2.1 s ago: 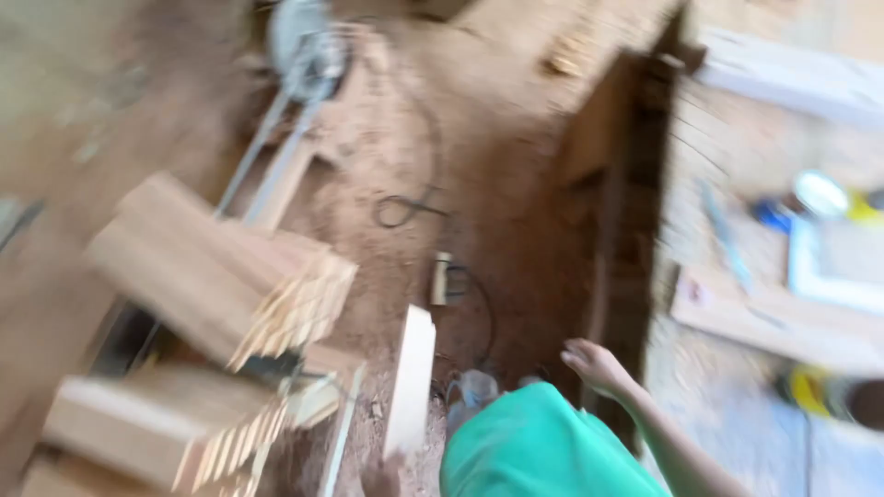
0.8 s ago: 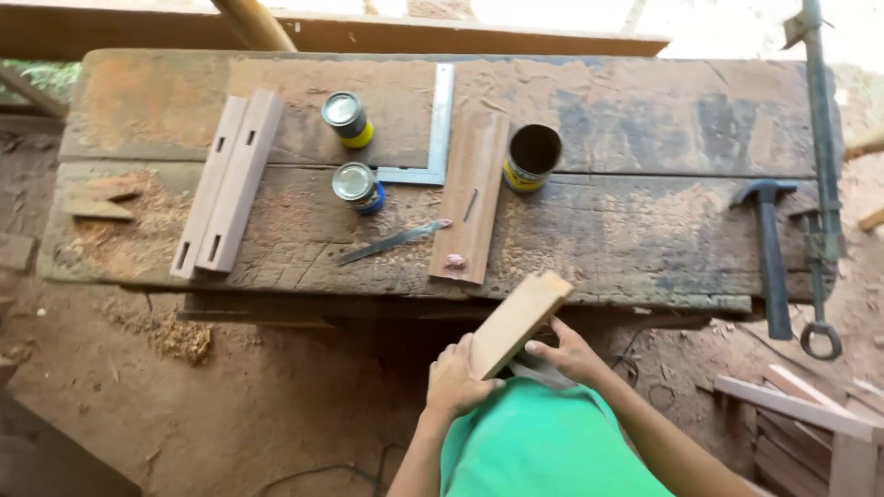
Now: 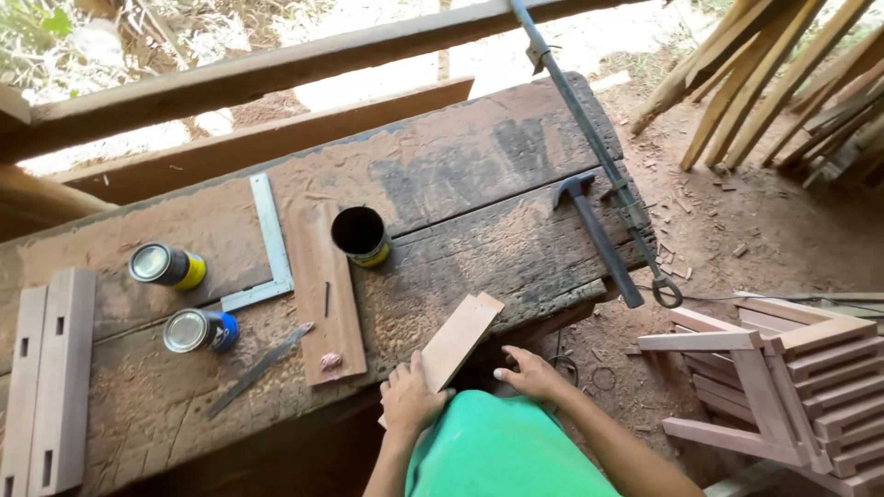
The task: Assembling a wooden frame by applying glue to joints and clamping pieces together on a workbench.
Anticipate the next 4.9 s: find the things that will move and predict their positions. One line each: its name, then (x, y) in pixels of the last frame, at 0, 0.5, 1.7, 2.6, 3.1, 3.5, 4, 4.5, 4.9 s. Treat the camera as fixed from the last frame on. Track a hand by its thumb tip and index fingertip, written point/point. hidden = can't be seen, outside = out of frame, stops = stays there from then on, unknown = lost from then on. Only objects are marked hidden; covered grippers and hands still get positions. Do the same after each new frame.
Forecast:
wooden board with tenon ends: (447, 352) (477, 299) (497, 274) (497, 274) (497, 274) (497, 274) (497, 274) (490, 291) (460, 331)
pair of mortised wooden rails: (47, 382) (47, 382) (47, 382) (94, 365) (163, 412) (340, 300) (551, 227) (558, 198) (538, 192)
left hand: (451, 392)/(412, 352) (463, 334)/(447, 292) (130, 489)/outside (155, 417)/(76, 422) (247, 469)/(220, 427) (394, 423)/(389, 382) (550, 303)/(519, 264) (488, 323)/(465, 288) (456, 370)/(423, 344)
right hand: (500, 374)/(507, 349) (530, 369)/(533, 346) (507, 368)/(510, 365) (539, 413)/(544, 407) (532, 421)/(538, 411) (431, 361)/(423, 291) (538, 279)/(544, 244) (555, 242)/(579, 207) (528, 231)/(554, 198)

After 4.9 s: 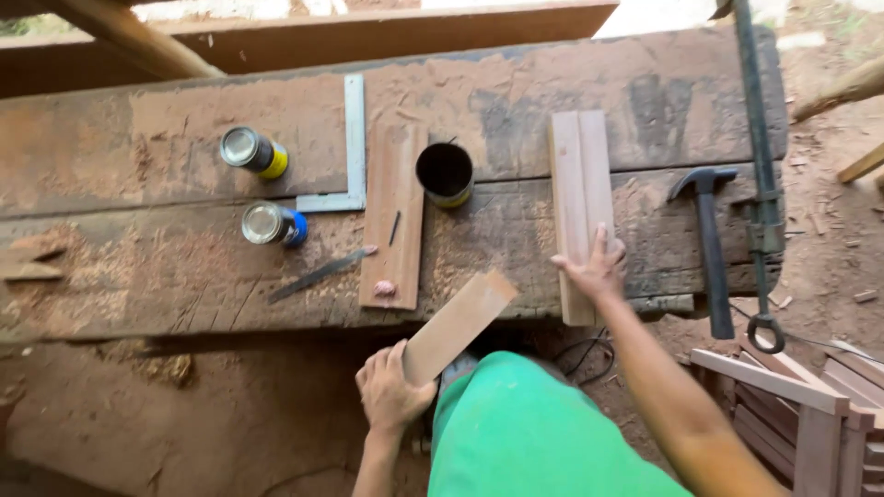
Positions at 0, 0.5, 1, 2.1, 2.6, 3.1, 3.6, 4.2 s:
wooden board with tenon ends: (449, 331) (491, 332) (281, 432) (178, 387) (348, 274) (360, 272) (343, 279) (301, 366)
thin metal saw blade: (322, 273) (322, 273) (322, 273) (384, 297) (449, 302) (466, 283) (465, 318) (420, 345)
left hand: (428, 375)/(403, 340) (464, 397)/(431, 363) (317, 469)/(293, 432) (192, 422)/(166, 393) (332, 315)/(316, 267) (344, 307)/(331, 262) (325, 317)/(313, 270) (281, 409)/(264, 364)
right hand: (557, 252)/(601, 222) (611, 350)/(630, 330) (477, 335)/(474, 321) (375, 286)/(374, 275) (434, 303)/(422, 293) (431, 294)/(423, 291) (447, 302)/(435, 289) (406, 346)/(395, 335)

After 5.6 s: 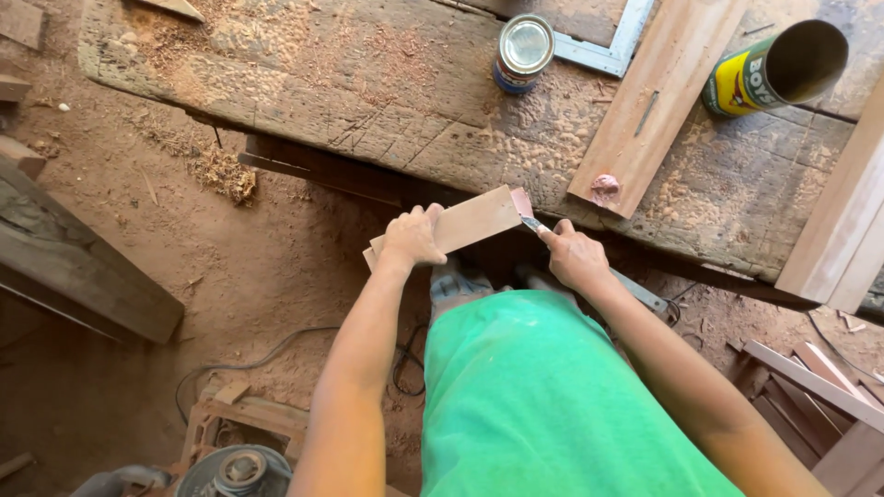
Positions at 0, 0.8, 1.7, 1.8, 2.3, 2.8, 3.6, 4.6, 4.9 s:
wooden board with tenon ends: (459, 226) (463, 224) (465, 216) (467, 224) (463, 224) (474, 216) (484, 223) (488, 228) (496, 222)
thin metal saw blade: (601, 268) (557, 212) (601, 233) (609, 235) (579, 192) (569, 195) (582, 196) (683, 216) (649, 225)
left hand: (442, 258)/(432, 218) (455, 262)/(434, 223) (461, 261)/(436, 223) (464, 265)/(436, 227) (463, 269)/(425, 226) (482, 247)/(433, 220) (489, 247)/(446, 228) (465, 253)/(448, 245) (475, 253)/(464, 246)
right hand: (552, 249)/(543, 242) (554, 207)/(541, 195) (564, 215)/(546, 203) (572, 215)/(555, 198) (581, 206)/(560, 184) (586, 218)/(566, 202) (593, 210)/(572, 193) (619, 210)/(590, 188) (644, 224)/(624, 201)

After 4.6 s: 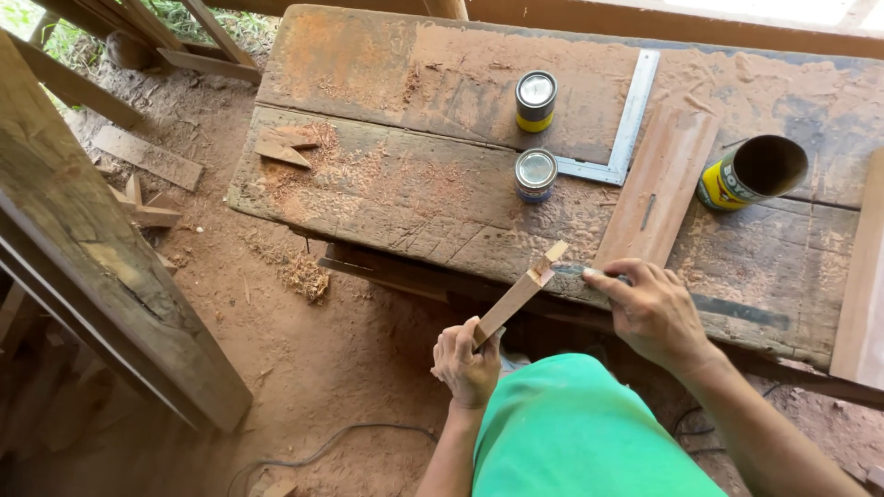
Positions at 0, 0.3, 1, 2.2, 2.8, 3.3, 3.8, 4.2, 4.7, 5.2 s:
wooden board with tenon ends: (508, 305) (516, 301) (508, 298) (488, 317) (525, 314) (514, 316) (523, 325) (520, 325) (527, 325) (527, 328)
thin metal saw blade: (670, 294) (637, 300) (666, 330) (711, 318) (674, 311) (619, 313) (642, 312) (626, 302) (657, 326) (672, 305)
left hand: (491, 327)/(475, 317) (500, 328)/(488, 319) (496, 320)/(498, 297) (482, 345)/(471, 321) (514, 338)/(513, 319) (503, 339)/(508, 313) (505, 353)/(503, 328) (507, 356)/(501, 329) stops
right hand: (617, 290)/(588, 272) (633, 300)/(613, 280) (604, 309)/(588, 293) (656, 304)/(638, 297) (621, 298)/(605, 283) (616, 318)/(599, 305) (604, 304)/(589, 282) (616, 310)/(600, 293) (619, 303)/(608, 286) (656, 303)/(662, 280)

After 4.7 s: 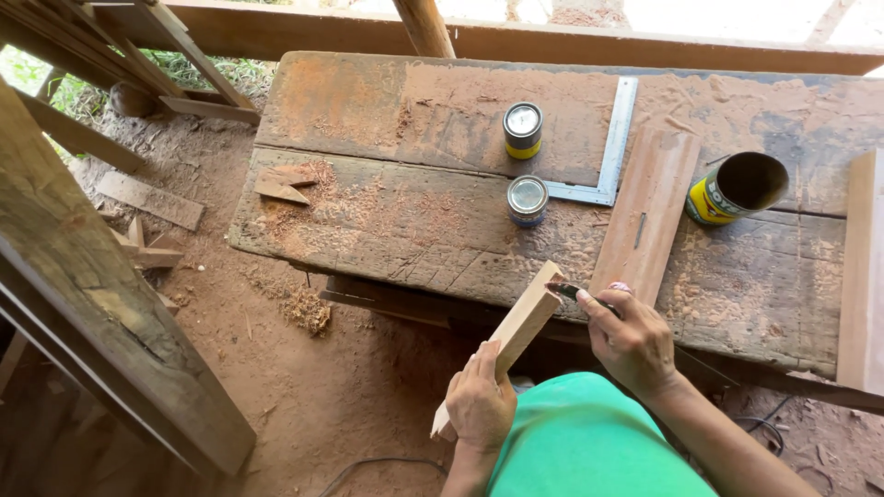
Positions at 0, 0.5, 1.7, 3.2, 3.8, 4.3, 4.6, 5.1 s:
wooden board with tenon ends: (511, 335) (511, 338) (502, 320) (504, 323) (525, 351) (513, 330) (519, 330) (515, 323)
thin metal saw blade: (635, 329) (647, 307) (655, 276) (592, 334) (624, 301) (690, 310) (674, 316) (693, 323)
left hand: (499, 368)/(492, 338) (500, 366)/(491, 339) (493, 359)/(481, 332) (491, 358)/(483, 330) (519, 383)/(504, 335) (510, 354)/(486, 322) (514, 352)/(492, 319) (515, 338)/(496, 311)
right hand: (598, 308)/(585, 293) (632, 306)/(635, 283) (645, 285)/(646, 266) (590, 334)/(571, 324) (631, 305)/(610, 297) (634, 310)/(624, 296) (617, 304)/(602, 287) (611, 313)/(595, 305)

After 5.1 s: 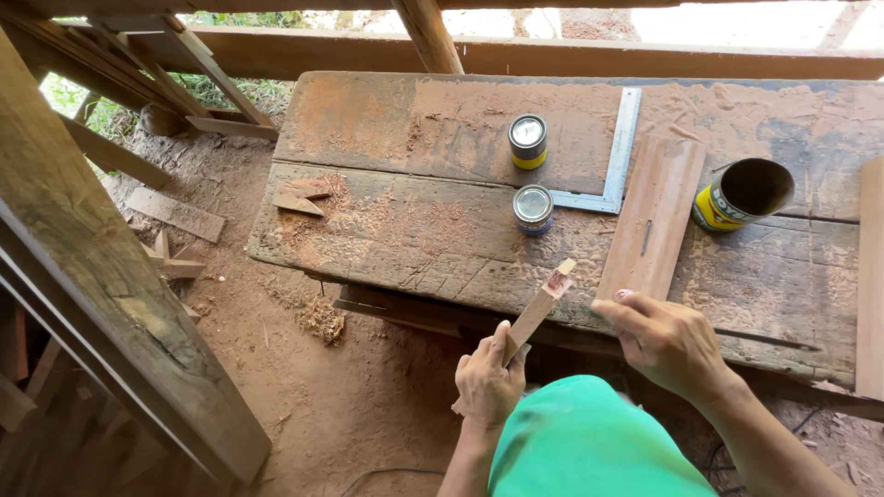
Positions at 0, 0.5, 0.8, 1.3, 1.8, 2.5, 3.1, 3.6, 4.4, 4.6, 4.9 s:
wooden board with tenon ends: (522, 329) (524, 333) (523, 339) (442, 297) (396, 290) (423, 265) (454, 244) (455, 258) (382, 267) (407, 253) (462, 251)
thin metal saw blade: (698, 327) (709, 318) (625, 307) (655, 322) (626, 314) (586, 294) (621, 317) (681, 323) (592, 298) (633, 289) (685, 297)
left hand: (523, 345)/(504, 316) (519, 349)/(508, 318) (520, 345)/(514, 320) (449, 311)/(436, 294) (370, 301)/(378, 283) (398, 272)/(445, 234) (421, 255)/(472, 217) (431, 263)/(475, 229) (423, 290)/(437, 236) (389, 283)/(416, 214) (415, 256)/(473, 203)
right hand: (616, 319)/(600, 310) (630, 301)/(615, 293) (629, 305)/(617, 298) (647, 329)/(632, 313) (615, 307)/(599, 301) (578, 277)/(557, 266) (612, 320)/(591, 303) (606, 323)/(585, 313) (612, 301)/(591, 293) (622, 296)/(608, 284) (626, 313)/(601, 294)

